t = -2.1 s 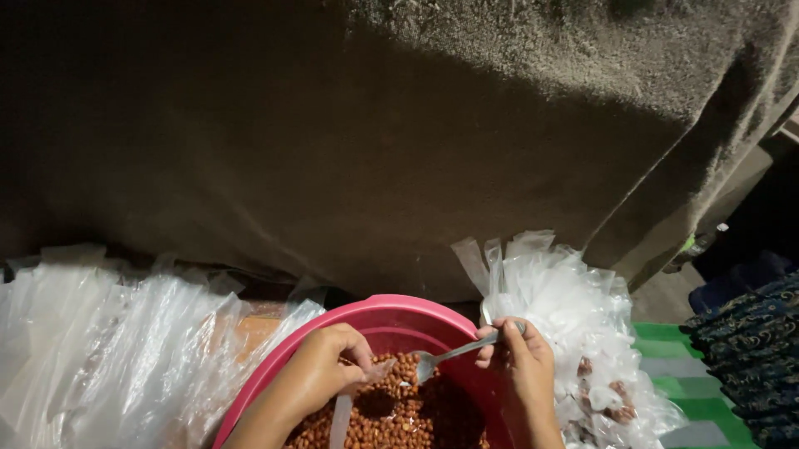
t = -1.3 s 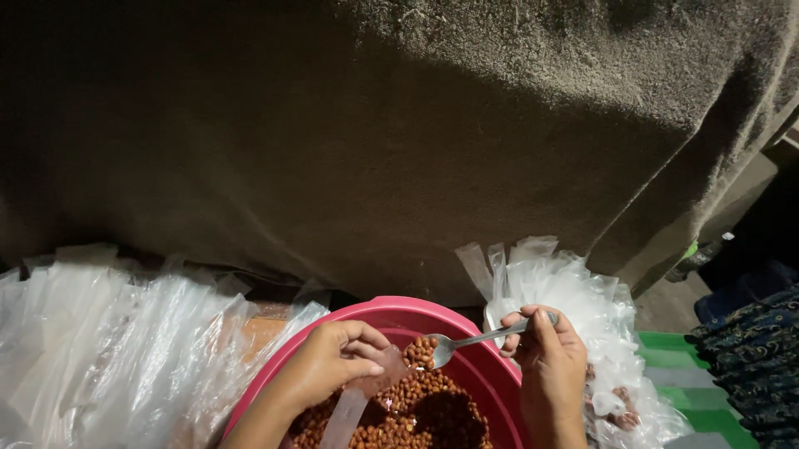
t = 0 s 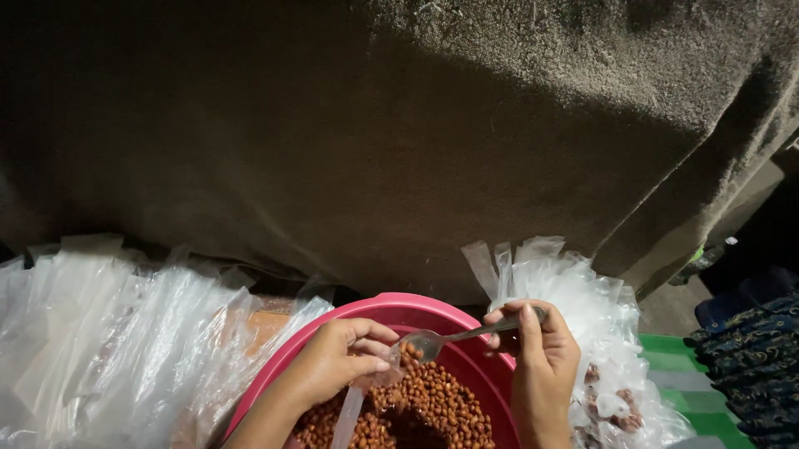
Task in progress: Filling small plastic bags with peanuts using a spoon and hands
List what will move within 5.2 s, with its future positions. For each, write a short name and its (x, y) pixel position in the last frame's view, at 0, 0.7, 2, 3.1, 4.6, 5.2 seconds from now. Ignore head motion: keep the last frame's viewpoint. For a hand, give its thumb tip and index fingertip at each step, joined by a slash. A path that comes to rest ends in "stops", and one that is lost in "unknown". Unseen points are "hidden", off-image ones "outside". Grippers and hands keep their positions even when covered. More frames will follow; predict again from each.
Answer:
metal spoon: (462, 335) (455, 337) (512, 333) (493, 383) (453, 371) (490, 372)
small clear plastic bag: (357, 394) (351, 389) (414, 406) (420, 412) (398, 394) (399, 389)
left hand: (381, 367)/(394, 341) (379, 350)/(390, 331) (441, 326)/(446, 335) (414, 395)/(413, 394) (400, 380)/(400, 380) (403, 353)/(403, 353)
right hand: (526, 310)/(508, 306) (519, 320)/(500, 313) (549, 277)/(549, 281) (534, 342)/(530, 341) (488, 338)/(472, 349) (510, 328)/(499, 316)

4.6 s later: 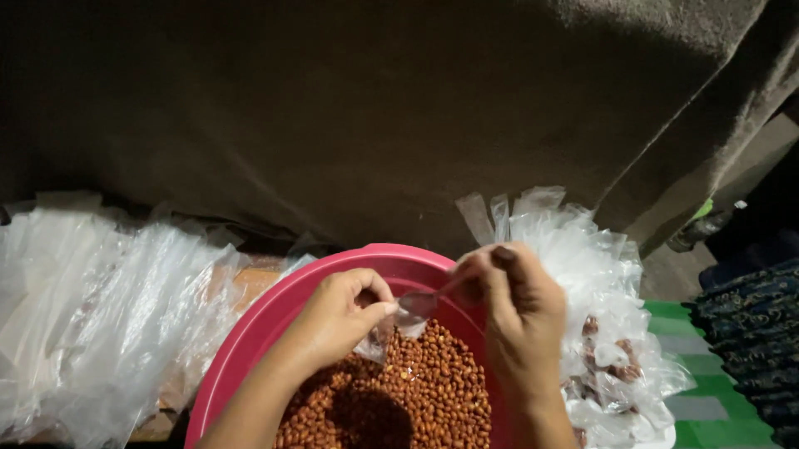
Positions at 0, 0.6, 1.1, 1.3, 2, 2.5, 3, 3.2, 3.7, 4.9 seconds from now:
metal spoon: (442, 292) (480, 299) (456, 307) (447, 310) (417, 320) (406, 320) (415, 318) (418, 318) (418, 332) (475, 253)
small clear plastic bag: (387, 327) (387, 319) (389, 317) (397, 316) (408, 302) (401, 298) (405, 288) (360, 256) (346, 327) (358, 335)
left hand: (389, 313)/(389, 312) (392, 285)/(392, 285) (392, 279)/(391, 277) (415, 289)/(408, 300) (400, 297)/(403, 293) (418, 289)/(401, 264) (406, 301)/(404, 289) (380, 255)/(365, 251) (363, 306)/(379, 289) (396, 307)/(405, 282)
right hand: (479, 258)/(462, 269) (502, 255)/(490, 243) (418, 302)/(421, 309) (417, 290)/(421, 299) (446, 285)/(445, 289) (427, 281)/(428, 285) (458, 282)/(456, 262) (448, 283)/(443, 268) (430, 284)/(422, 294) (544, 196)/(523, 197)

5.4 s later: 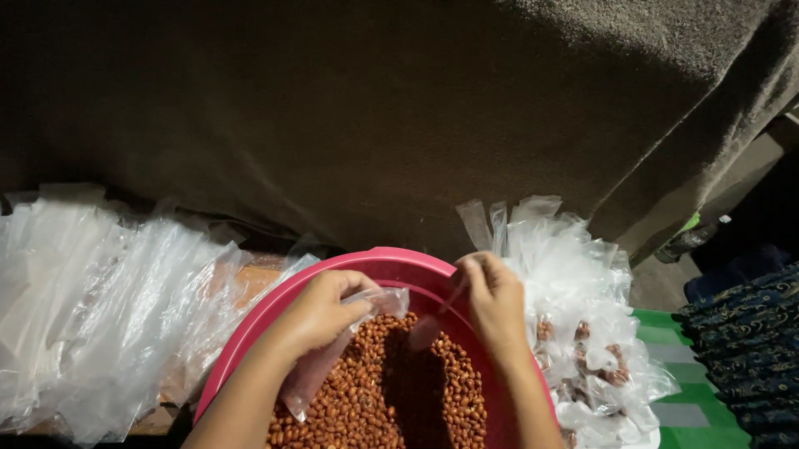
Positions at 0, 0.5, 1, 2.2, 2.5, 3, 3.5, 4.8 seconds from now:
metal spoon: (444, 308) (408, 328) (473, 285) (452, 290) (447, 289) (456, 306) (414, 353) (396, 315)
small clear plastic bag: (335, 343) (326, 349) (332, 341) (344, 361) (348, 359) (334, 340) (342, 336) (402, 264)
left hand: (361, 313)/(377, 298) (347, 309)/(369, 303) (366, 312)/(383, 310) (375, 343)/(401, 324) (370, 340)/(402, 323) (356, 311)/(383, 288) (370, 298)/(386, 283) (393, 250)/(403, 231)
right hand: (468, 261)/(456, 265) (432, 282)/(422, 289) (552, 245)/(536, 242) (518, 257)/(499, 250) (503, 264)/(489, 252) (515, 260)/(504, 249) (430, 294)/(421, 294) (421, 278)/(422, 248)

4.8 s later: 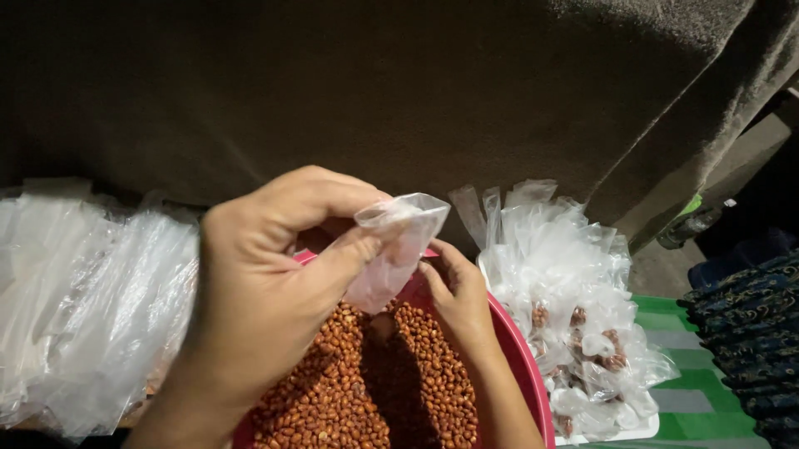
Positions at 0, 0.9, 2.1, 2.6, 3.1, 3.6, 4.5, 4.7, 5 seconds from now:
metal spoon: (397, 308) hidden (406, 320) (404, 315) (438, 303) (468, 277) (464, 280) stops
small clear plastic bag: (392, 252) (382, 296) (366, 302) (353, 281) (369, 306) (371, 309) (363, 310) stops
left hand: (384, 238)/(393, 218) (374, 261)/(375, 250) (385, 293)/(376, 274) (362, 269)/(364, 265) (375, 281)/(377, 302) (375, 285)/(382, 308) (374, 272)/(387, 301) (384, 286)/(394, 298) (384, 291)/(394, 302)
right hand: (421, 270)/(422, 241) (415, 273)/(400, 274) (427, 271)/(414, 273) (434, 266)/(420, 268) (489, 250)/(477, 250) (553, 246)/(540, 240) (551, 246)/(539, 239) (553, 246)/(541, 239) (545, 245)/(533, 240)

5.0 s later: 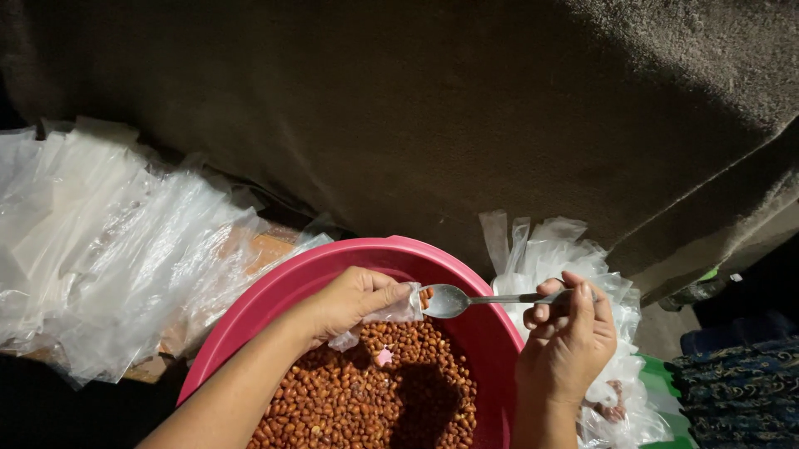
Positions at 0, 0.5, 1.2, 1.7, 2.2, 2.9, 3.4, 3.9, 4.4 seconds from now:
metal spoon: (487, 299) (484, 296) (497, 303) (431, 313) (423, 303) (478, 281) (491, 276) (485, 283) (468, 269)
small clear plastic bag: (381, 309) (383, 309) (378, 288) (368, 275) (368, 276) (366, 278) (372, 293) (377, 297) (374, 286)
left hand: (407, 294)/(413, 306) (406, 290)/(414, 299) (395, 246)/(415, 268) (371, 235)/(400, 253) (378, 238)/(403, 254) (379, 242)/(402, 258) (392, 265)/(409, 281) (399, 272)/(415, 283) (396, 250)/(413, 267)
right hand: (586, 286)/(574, 278) (583, 285)/(571, 276) (596, 285)/(577, 278) (481, 275)/(469, 276) (477, 272)/(465, 272) (576, 277)/(565, 270) (602, 277)/(584, 267) (589, 273)/(570, 264) (583, 284)/(558, 280)

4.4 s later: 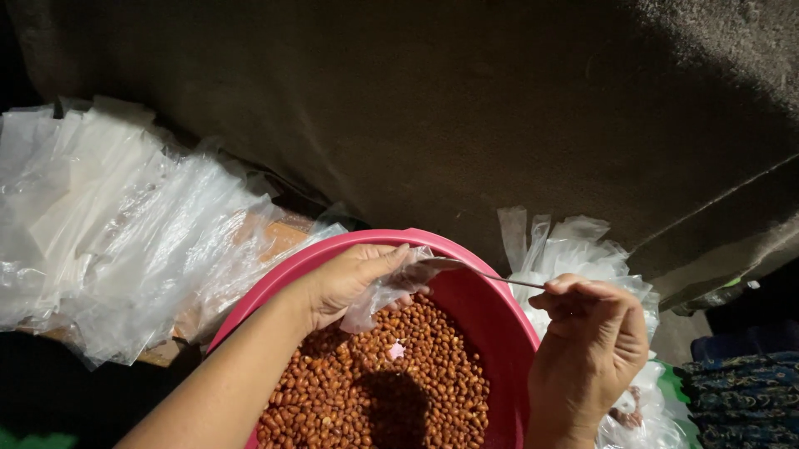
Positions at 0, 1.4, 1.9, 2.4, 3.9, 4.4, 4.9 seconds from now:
metal spoon: (487, 276) (427, 293) (432, 291) (501, 279) (477, 341) (416, 391) (416, 391)
small clear plastic bag: (386, 288) (382, 277) (381, 279) (382, 284) (383, 283) (384, 297) (359, 305)
left hand: (410, 252)/(427, 270) (395, 237)/(418, 255) (395, 234)/(417, 255) (404, 247)/(422, 271) (404, 244)/(426, 264) (420, 264)/(429, 271) (384, 242)/(384, 245)
right hand: (610, 297)/(582, 291) (482, 274)/(470, 272) (503, 278)/(488, 274) (600, 290)/(588, 277) (540, 285)/(523, 282) (473, 292)/(474, 280) (431, 316)/(419, 294)

